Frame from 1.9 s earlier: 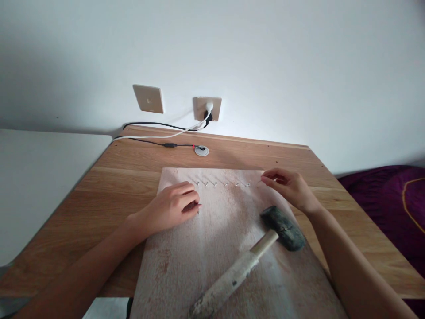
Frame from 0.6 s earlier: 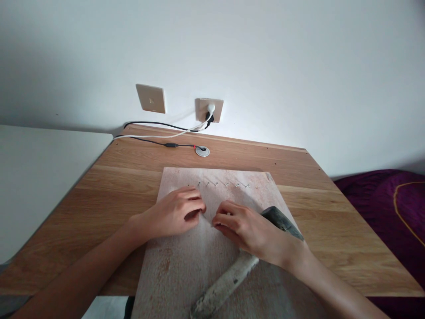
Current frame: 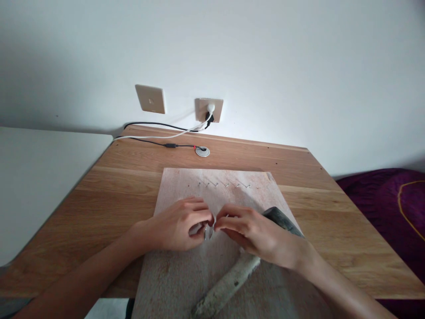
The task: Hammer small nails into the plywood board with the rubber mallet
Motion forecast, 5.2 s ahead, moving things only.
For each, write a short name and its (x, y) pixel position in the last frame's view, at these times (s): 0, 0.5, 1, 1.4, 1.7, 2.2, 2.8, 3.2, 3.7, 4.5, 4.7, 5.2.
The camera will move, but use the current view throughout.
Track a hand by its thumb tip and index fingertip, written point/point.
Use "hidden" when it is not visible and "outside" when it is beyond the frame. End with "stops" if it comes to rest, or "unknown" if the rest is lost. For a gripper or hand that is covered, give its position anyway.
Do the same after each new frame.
small silver nail: (248, 186) (248, 186) (248, 184) (248, 185) (250, 184) (222, 223) (223, 228) (221, 232) (216, 233) stops
small silver nail: (199, 183) (199, 183) (200, 182) (200, 183) (200, 183) (200, 182) (202, 187) (208, 222) (208, 229) (207, 231) (206, 231) (205, 234)
left hand: (202, 226)/(206, 232) (194, 188)/(202, 181) (195, 184)/(204, 182) (196, 184)/(205, 184) (196, 184)/(204, 184) (195, 183)/(205, 183) (202, 186)/(202, 189) (211, 226)/(207, 219) (209, 231)/(207, 229) (203, 222)/(206, 224) (205, 224)/(208, 226) (216, 215)/(214, 209)
right hand: (224, 227)/(212, 235) (249, 183)/(249, 189) (247, 181)/(252, 189) (253, 184)/(249, 191) (255, 185)/(249, 189) (227, 225)/(230, 236) (229, 225)/(225, 232) (226, 229)/(222, 240) (222, 229)/(216, 239) (223, 229)/(219, 235) (221, 229)/(218, 234) (227, 219)/(221, 219)

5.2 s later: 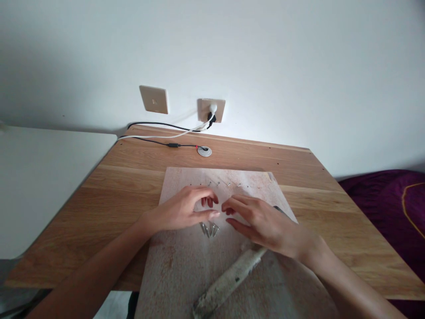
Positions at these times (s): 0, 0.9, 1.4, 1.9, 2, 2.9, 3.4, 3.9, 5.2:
small silver nail: (240, 184) (238, 183) (227, 214) stops
small silver nail: (230, 184) (230, 184) (230, 184) (230, 184) (229, 185) (229, 194) (232, 214) stops
small silver nail: (218, 183) (218, 183) (218, 183) (218, 183) (218, 183) (218, 183) (218, 183) (216, 182) (220, 213)
small silver nail: (210, 183) hidden hidden hidden hidden hidden hidden hidden (204, 173)
left hand: (218, 214)/(215, 208) (206, 193)/(215, 184) (206, 192)/(213, 185) (206, 192)/(214, 184) (206, 192)/(214, 185) (206, 192)/(213, 186) (206, 192)/(213, 186) (206, 192)/(214, 186) (196, 186)/(205, 175)
right hand: (229, 217)/(223, 217) (240, 182)/(238, 187) (230, 210)/(228, 217) (230, 185)/(236, 189) (229, 184)/(235, 189) (233, 194)/(231, 197) (228, 192)/(230, 197) (221, 181)/(217, 184) (210, 179)/(207, 181)

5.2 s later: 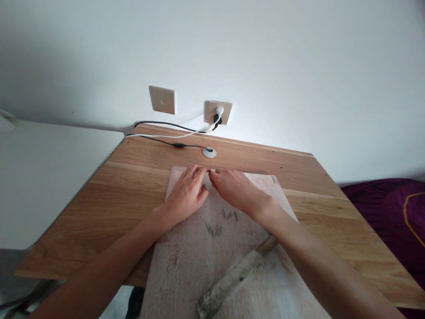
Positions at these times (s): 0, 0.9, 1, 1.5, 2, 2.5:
small silver nail: (210, 173) hidden hidden hidden (229, 234) (229, 234)
left hand: (201, 186)/(211, 175) (210, 237)/(225, 237) (210, 241)/(226, 245) (217, 221)/(222, 230) (194, 225)/(202, 219) (185, 249)/(197, 226)
right hand: (215, 180)/(211, 182) (250, 216)/(234, 212) (252, 218)/(230, 215) (232, 216)/(221, 221) (300, 242)/(289, 234) (312, 263)/(310, 244)

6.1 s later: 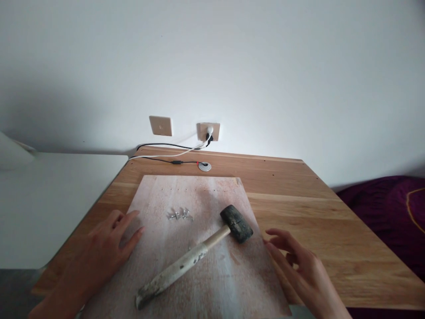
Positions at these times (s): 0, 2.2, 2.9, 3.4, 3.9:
rubber mallet with pale handle: (207, 245) (207, 245) (284, 281) (283, 278) hidden
plywood board: (190, 237) (209, 251) stops
small silver nail: (190, 245) (226, 257) hidden hidden (226, 210)
right hand: (268, 243)/(264, 236) (274, 276)/(268, 282) (295, 268)/(291, 280) (293, 261)/(281, 273) unknown

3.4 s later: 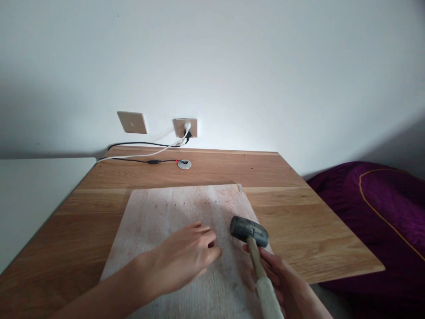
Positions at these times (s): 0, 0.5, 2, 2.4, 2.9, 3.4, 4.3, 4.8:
rubber mallet with pale handle: (260, 269) hidden (259, 226) (260, 227) (261, 226) (267, 222) stops
small silver nail: hidden (206, 208) (225, 196) stops
left hand: (209, 260)/(208, 262) (206, 211)/(211, 214) (223, 196)/(227, 197) (223, 198)/(228, 199) (223, 198)/(229, 199) (220, 198)/(228, 198) (225, 197)/(228, 198) (226, 197)/(229, 198)

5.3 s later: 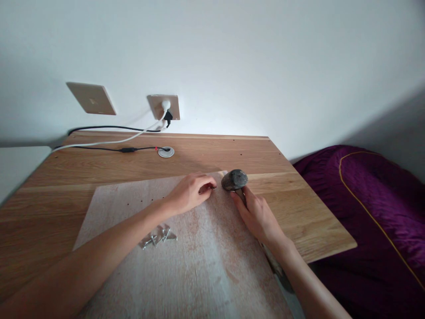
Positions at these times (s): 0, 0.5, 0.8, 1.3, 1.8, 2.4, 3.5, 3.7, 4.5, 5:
rubber mallet with pale handle: (252, 214) (252, 214) (252, 213) (254, 216) (257, 217) (252, 220) (253, 224) (254, 223) (250, 224) (249, 228)
right hand: (235, 193)/(233, 195) (234, 193)/(234, 196) (234, 194)/(233, 195) (234, 195)/(236, 201) (235, 193)/(239, 204) (230, 197)/(233, 206) (230, 196)/(234, 207) (229, 194)/(233, 205) (228, 197)/(229, 205) (228, 199)/(230, 209)

